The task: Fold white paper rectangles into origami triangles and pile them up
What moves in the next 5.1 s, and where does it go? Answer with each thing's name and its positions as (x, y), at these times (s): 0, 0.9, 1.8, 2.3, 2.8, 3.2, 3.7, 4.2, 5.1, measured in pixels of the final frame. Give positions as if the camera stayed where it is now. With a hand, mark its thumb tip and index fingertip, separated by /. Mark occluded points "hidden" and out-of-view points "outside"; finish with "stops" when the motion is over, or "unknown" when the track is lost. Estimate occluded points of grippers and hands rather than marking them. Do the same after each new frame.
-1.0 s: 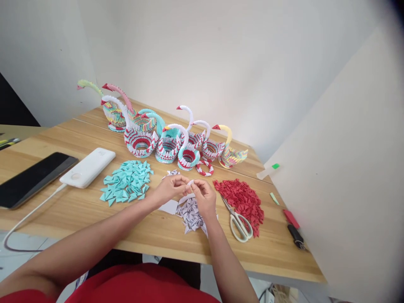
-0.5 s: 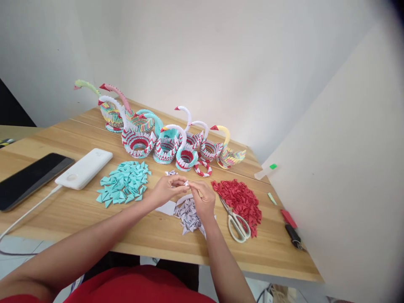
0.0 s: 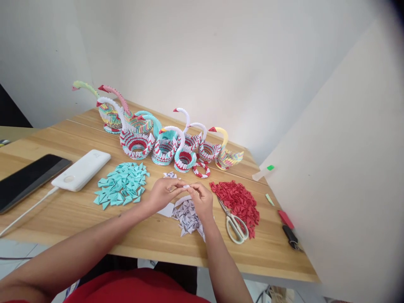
white-handled scissors: (232, 220) (232, 220) (232, 220) (229, 217) (229, 217) (214, 218) (202, 218) (199, 215) (197, 215)
small folded white paper piece: (186, 187) (187, 187) (185, 186) (182, 179) (181, 178) (184, 183) (186, 187) stops
left hand: (186, 188)/(188, 188) (187, 189)/(186, 190) (184, 184)/(184, 187) (181, 177)/(182, 177) (179, 176)/(179, 177) (181, 178)/(182, 179) (183, 182)/(184, 182) (183, 182)/(184, 182) (186, 185)/(186, 185)
right hand: (189, 187)/(187, 189) (190, 187)/(188, 190) (187, 189)/(183, 186) (235, 214)/(229, 203) (235, 224)/(230, 215) (219, 226)/(214, 213) (205, 225)/(201, 212) (204, 225)/(200, 213) (200, 219)/(195, 203)

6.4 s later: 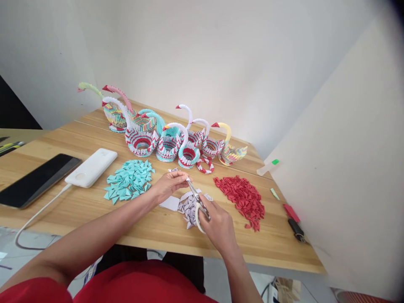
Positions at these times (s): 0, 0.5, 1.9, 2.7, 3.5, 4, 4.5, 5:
white-handled scissors: (199, 205) (203, 207) (200, 205) hidden (235, 216) stops
small folded white paper piece: (188, 179) (186, 177) (188, 180) (189, 181) (193, 184) stops
left hand: (187, 176)/(188, 177) (185, 174)/(185, 173) (187, 177)/(187, 178) (189, 178)/(188, 181) (193, 187)/(193, 187) (194, 188)/(194, 187) (192, 186)/(194, 189) (192, 183)/(190, 187)
right hand: (202, 210)/(197, 193) (204, 213)/(199, 198) (203, 211)/(197, 196) (221, 197)/(219, 190) (198, 184)/(193, 184) stops

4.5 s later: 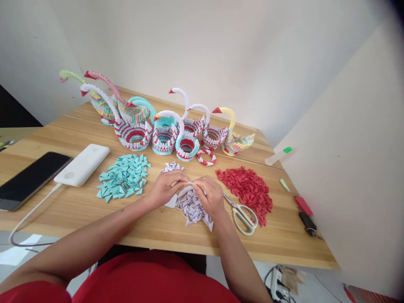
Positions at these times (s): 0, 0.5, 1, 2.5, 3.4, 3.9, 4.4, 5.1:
small folded white paper piece: (190, 183) (190, 181) (189, 180) (177, 170) hidden hidden hidden hidden
white paper rectangle: (171, 202) (171, 202) (171, 202) (171, 202) (165, 198) (182, 174) (186, 174) (185, 176)
left hand: (188, 183)/(191, 186) (188, 180)/(186, 185) (187, 178)/(185, 185) (179, 167)/(179, 173) (177, 167)/(179, 172) (182, 170)/(181, 173) (186, 178)/(188, 178) (187, 178)/(186, 180)
right hand: (194, 186)/(190, 185) (194, 184)/(191, 183) (192, 183)/(190, 178) (174, 206)/(169, 201) (174, 193)/(168, 196) (195, 170)/(192, 165) (193, 178)/(193, 180) (192, 177)/(192, 168)

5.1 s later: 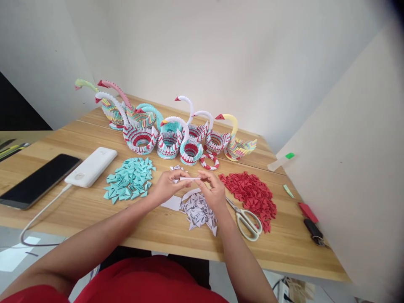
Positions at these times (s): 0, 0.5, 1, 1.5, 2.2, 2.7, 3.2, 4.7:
left hand: (192, 181)/(191, 182) (192, 180)/(189, 184) (191, 181)/(189, 186) (187, 173)/(185, 178) (188, 176)/(184, 183) (190, 181)/(189, 186) (191, 184)/(189, 190) (193, 187)/(182, 195)
right hand: (197, 180)/(197, 171) (196, 180)/(196, 171) (195, 181)/(194, 169) (198, 179)/(198, 167) (197, 181)/(193, 174) (196, 180)/(194, 181) (196, 180)/(194, 178) (194, 182)/(193, 183)

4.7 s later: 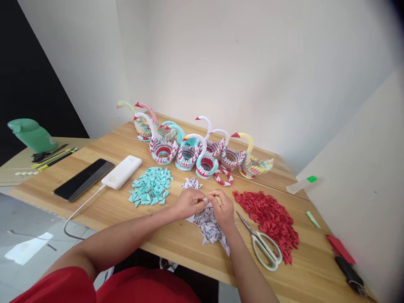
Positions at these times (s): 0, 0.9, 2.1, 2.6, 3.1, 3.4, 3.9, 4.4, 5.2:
left hand: (209, 201)/(198, 207) (207, 203)/(202, 208) (205, 196)/(203, 198) (207, 200)/(204, 201) (208, 201)/(202, 204) (210, 203)/(200, 208) (207, 200)/(203, 205) (209, 203)/(202, 211) (211, 200)/(209, 202)

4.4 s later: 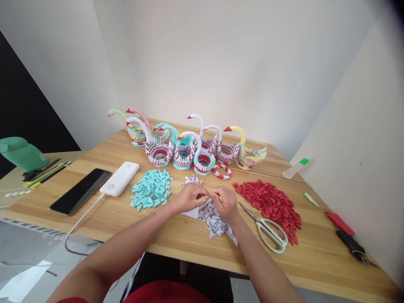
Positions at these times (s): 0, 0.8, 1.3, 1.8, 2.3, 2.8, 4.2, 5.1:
white paper rectangle: (210, 195) (213, 192) (211, 182) (208, 183) (205, 180) (204, 181) (207, 185) (207, 187)
left hand: (210, 196)/(205, 204) (212, 191)/(210, 194) (208, 185)/(207, 183) (209, 186)/(208, 183) (206, 183)/(205, 178) (205, 184)/(205, 190) (210, 191)/(208, 196) (207, 186)/(206, 188)
right hand: (212, 192)/(211, 197) (215, 189)/(213, 193) (215, 187)/(212, 179) (213, 188)/(208, 177) (213, 188)/(207, 188) (212, 187)/(206, 187) (213, 185)/(212, 179) (210, 187)/(208, 186)

